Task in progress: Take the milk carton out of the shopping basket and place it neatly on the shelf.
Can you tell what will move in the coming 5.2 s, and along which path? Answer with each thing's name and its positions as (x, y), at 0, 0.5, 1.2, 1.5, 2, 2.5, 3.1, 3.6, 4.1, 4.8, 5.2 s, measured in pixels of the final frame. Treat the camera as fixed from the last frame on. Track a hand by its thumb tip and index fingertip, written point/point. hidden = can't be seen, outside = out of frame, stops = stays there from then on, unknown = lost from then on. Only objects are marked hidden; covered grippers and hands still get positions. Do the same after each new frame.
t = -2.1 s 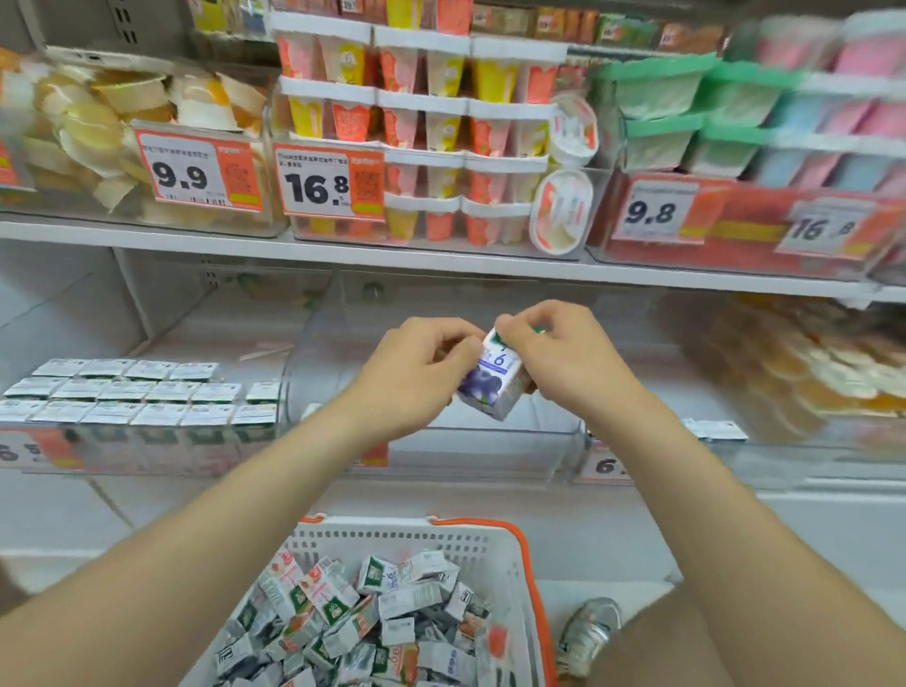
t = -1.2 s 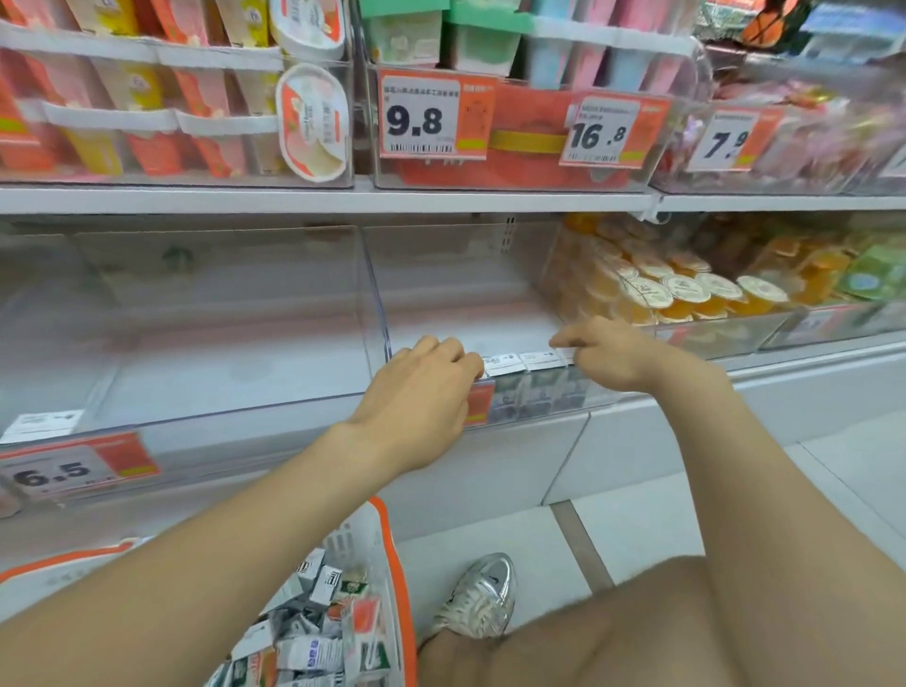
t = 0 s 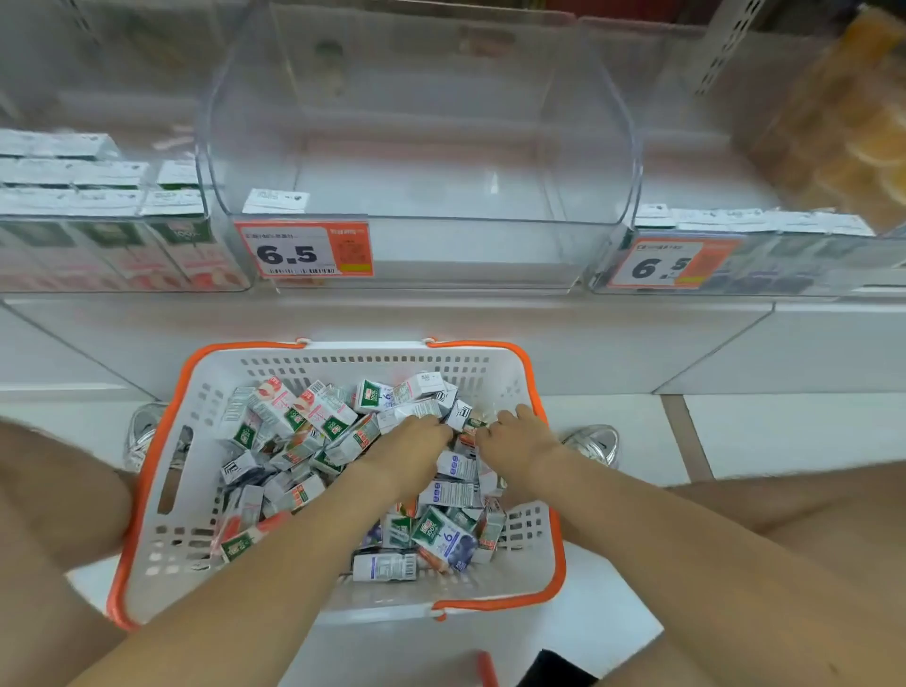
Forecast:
pink peach drink carton: (489, 440) (480, 425) (424, 333) (272, 221) (103, 81) (118, 117) (135, 155) stops
blueberry drink carton: hidden hidden (360, 370) (229, 273) (76, 217) (80, 176) (475, 174) (851, 149) (822, 223) (868, 174) (838, 236)
left hand: (421, 453)/(438, 447) (430, 466)/(445, 444) (384, 322)/(398, 314) (216, 206)/(236, 195) outside/(6, 122) outside (422, 65)/(425, 62) (717, 227)/(741, 203) (658, 258)/(693, 229) (804, 256)/(853, 204) (784, 271)/(839, 226)
right hand: (497, 499)/(493, 443) (474, 463)/(469, 408) (432, 258)/(425, 313) (235, 141)/(274, 196) (114, 100)/(127, 74) (39, 44)/(7, 29) (456, 108)/(440, 81) (904, 149)/outside outside/(844, 176) outside outside/(866, 188)

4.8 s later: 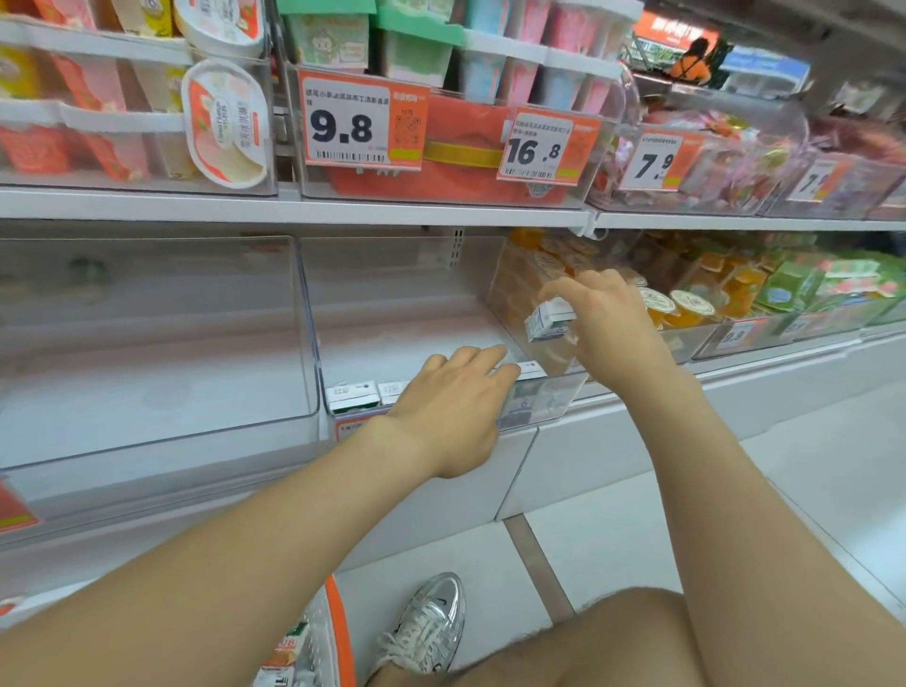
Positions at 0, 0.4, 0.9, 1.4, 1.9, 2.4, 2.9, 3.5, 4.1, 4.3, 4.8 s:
blueberry drink carton: (551, 320) (553, 366) (568, 371) stops
blueberry drink carton: hidden hidden hidden hidden hidden outside (111, 669) (375, 316) (359, 374) stops
blueberry drink carton: hidden hidden hidden hidden hidden outside outside (204, 437) (264, 390) (299, 357) (404, 341)
left hand: (487, 406)/(512, 359) (491, 414)/(521, 371) (399, 414)/(424, 414) (142, 653)/(180, 663) outside outside (47, 664)/(55, 648) (225, 405)/(218, 381) (275, 355)/(254, 360) (331, 330)/(286, 336) (343, 418)/(345, 379)
right hand: (593, 331)/(549, 295) (585, 360)/(536, 338) (461, 436)/(437, 447) outside outside outside (69, 650)/(118, 620) (379, 322)/(369, 284) (344, 337)/(314, 298) (277, 405)/(299, 309) (407, 346)/(386, 307)

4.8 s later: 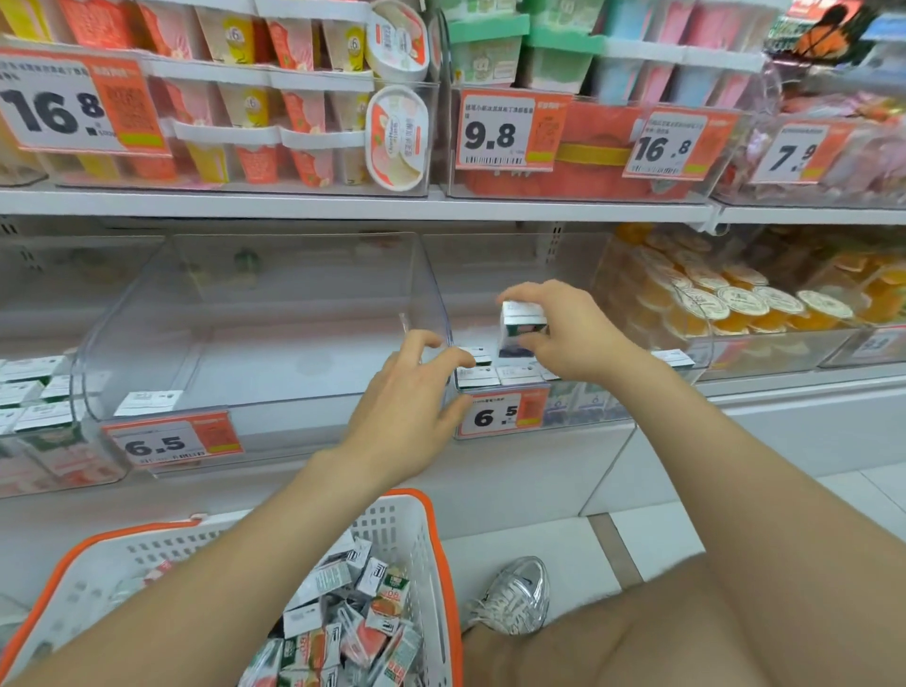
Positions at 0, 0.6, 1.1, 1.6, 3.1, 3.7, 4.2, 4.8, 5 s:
blueberry drink carton: (521, 329) (515, 344) (511, 356) stops
orange drink carton: hidden hidden hidden hidden (287, 573) (206, 355) (202, 401) stops
pink peach drink carton: hidden hidden hidden hidden (197, 548) outside (35, 428) (39, 309) (31, 355)
left hand: (469, 393)/(470, 359) (414, 409)/(427, 390) (268, 642)/(273, 658) (259, 660)/(267, 633) (171, 513)/(180, 533) outside (6, 375)/(0, 365) outside (2, 451)/(7, 404)
right hand: (521, 334)/(502, 298) (488, 350)/(461, 352) (374, 607)/(378, 623) (316, 642)/(333, 624) (246, 593)/(272, 564) (193, 363)/(204, 328) (110, 344)/(120, 351) (49, 318)/(45, 295) (60, 347)/(39, 343)

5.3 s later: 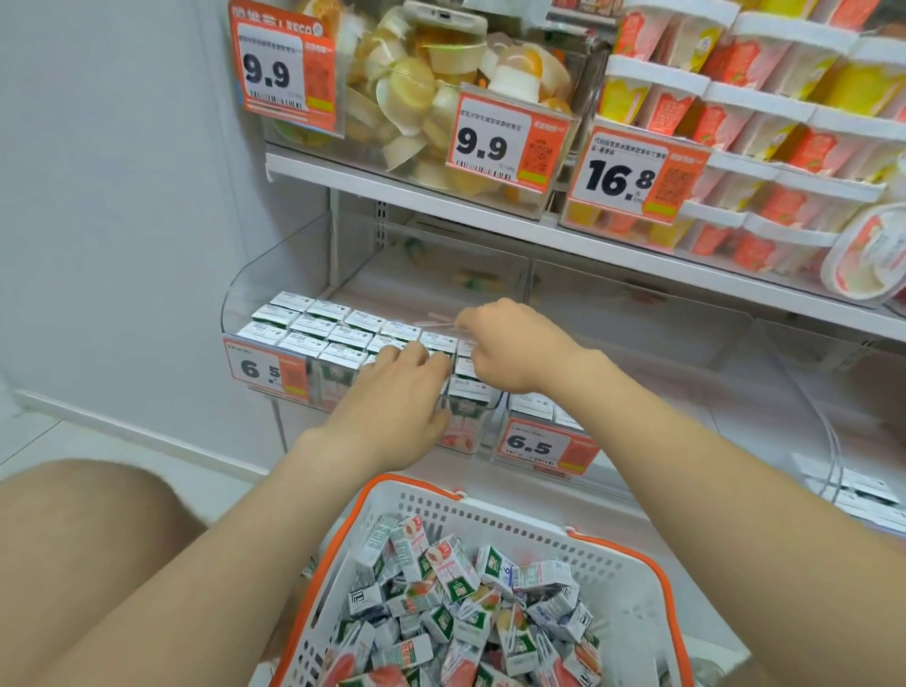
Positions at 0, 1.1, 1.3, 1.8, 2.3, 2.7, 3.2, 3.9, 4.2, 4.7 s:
blueberry drink carton: hidden hidden hidden (533, 621) (607, 566) (843, 529) outside outside stops
pink peach drink carton: hidden hidden hidden (494, 616) (530, 531) (756, 524) (849, 532) (786, 505) (710, 471) (501, 326)
left hand: (443, 409)/(442, 377) outside/(409, 682) outside/(407, 683) (490, 647)/(494, 593) (535, 551)/(530, 517) (792, 514)/(775, 488) (888, 529)/(870, 493) (818, 478)/(796, 460) (724, 471)/(739, 429) (441, 325)/(434, 324)
right hand: (489, 346)/(476, 342) outside outside (549, 597)/(547, 579) (621, 530)/(607, 506) (840, 460)/(818, 494) outside (822, 498)/(803, 468) (738, 462)/(722, 439) (505, 333)/(517, 291)

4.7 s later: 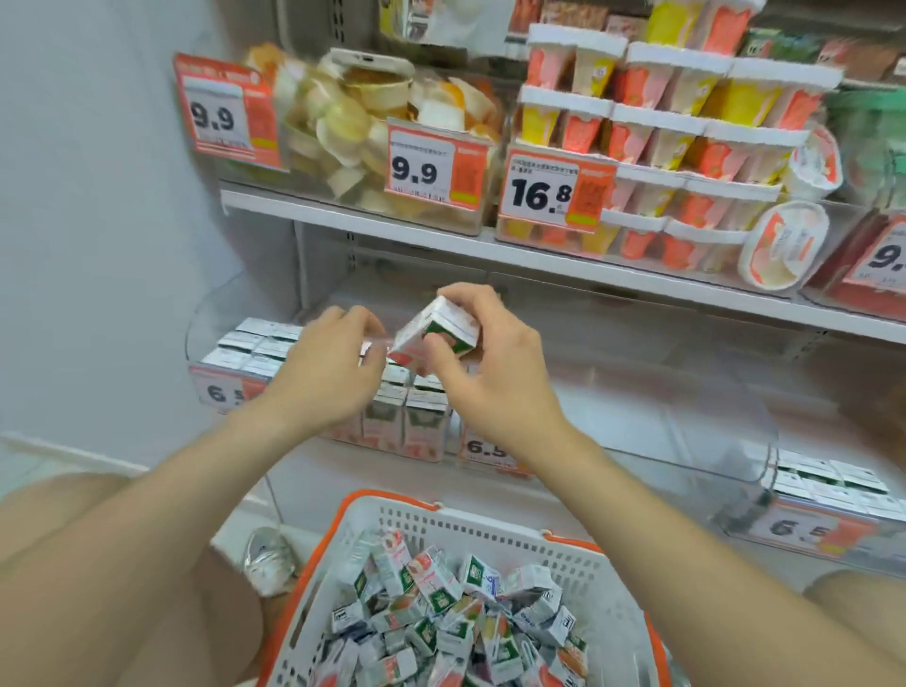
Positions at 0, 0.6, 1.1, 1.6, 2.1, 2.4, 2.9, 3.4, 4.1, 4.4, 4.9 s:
pink peach drink carton: (435, 334) (278, 298) (268, 315) stops
pink peach drink carton: (435, 582) (435, 582) (435, 582) (435, 582) (423, 571) (429, 574) (456, 564) (441, 563) (349, 297) (306, 305) (303, 311)
pink peach drink carton: (395, 562) (395, 562) (395, 562) (395, 562) (396, 562) (396, 561) (397, 561) (387, 552) (266, 299) (251, 316) (275, 305)
left hand: (382, 337)/(380, 337) (303, 364)/(268, 358) (325, 378)/(285, 370) (354, 560)/(355, 560) (353, 579)/(391, 537) (379, 567)/(404, 529) (409, 591)/(380, 537) (412, 536)/(414, 518) (259, 296)/(250, 273) (240, 313)/(233, 287) (246, 316)/(255, 288)
right hand: (434, 340)/(442, 301) (265, 304)/(273, 290) (302, 306)/(285, 297) (431, 528)/(431, 553) (445, 574)/(440, 550) (430, 586)/(440, 567) (465, 551)/(464, 535) (436, 531)/(430, 519) (358, 303)/(355, 267) (305, 304)/(305, 286) (259, 294)/(257, 288)

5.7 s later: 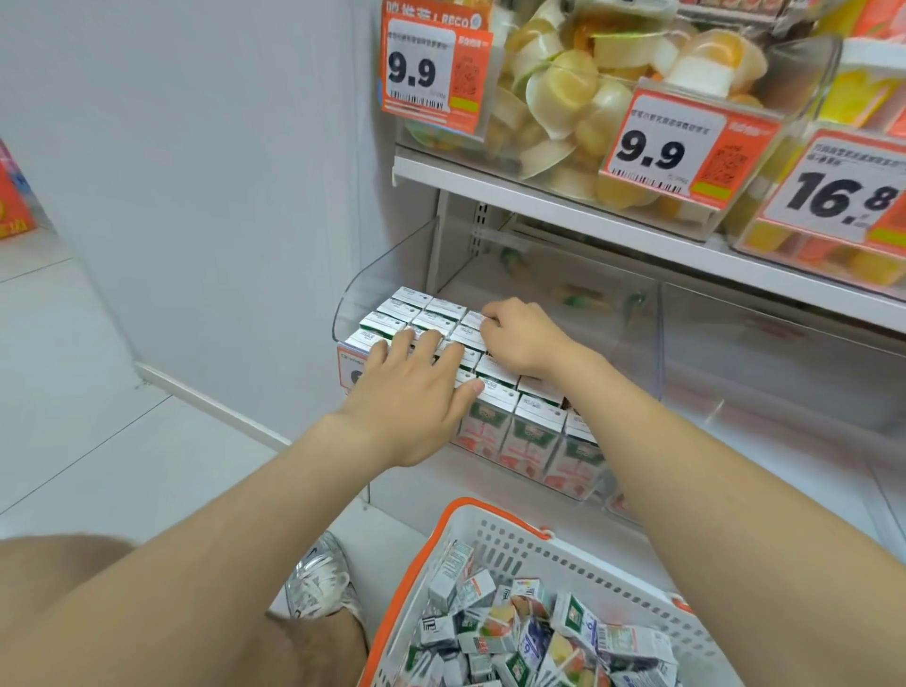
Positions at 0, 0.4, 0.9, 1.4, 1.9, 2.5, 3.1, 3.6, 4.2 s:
orange drink carton: hidden hidden hidden hidden (566, 649) (654, 655) (891, 484) (802, 538) (796, 546)
orange drink carton: hidden hidden hidden hidden hidden (572, 625) (743, 555) (793, 485) (901, 498)
left hand: (472, 381)/(445, 368) (526, 482)/(523, 472) (486, 645)/(490, 645) (483, 659)/(528, 608) (488, 636)/(512, 600) (557, 625)/(558, 609) (749, 567)/(759, 530) (792, 472)/(776, 425) (748, 501)/(755, 455)
right hand: (498, 325)/(496, 347) (573, 463)/(554, 464) (629, 680)/(620, 683) outside/(568, 647) (578, 667)/(572, 637) (669, 626)/(651, 586) (905, 488)/(881, 443) (788, 461)/(814, 517) outside

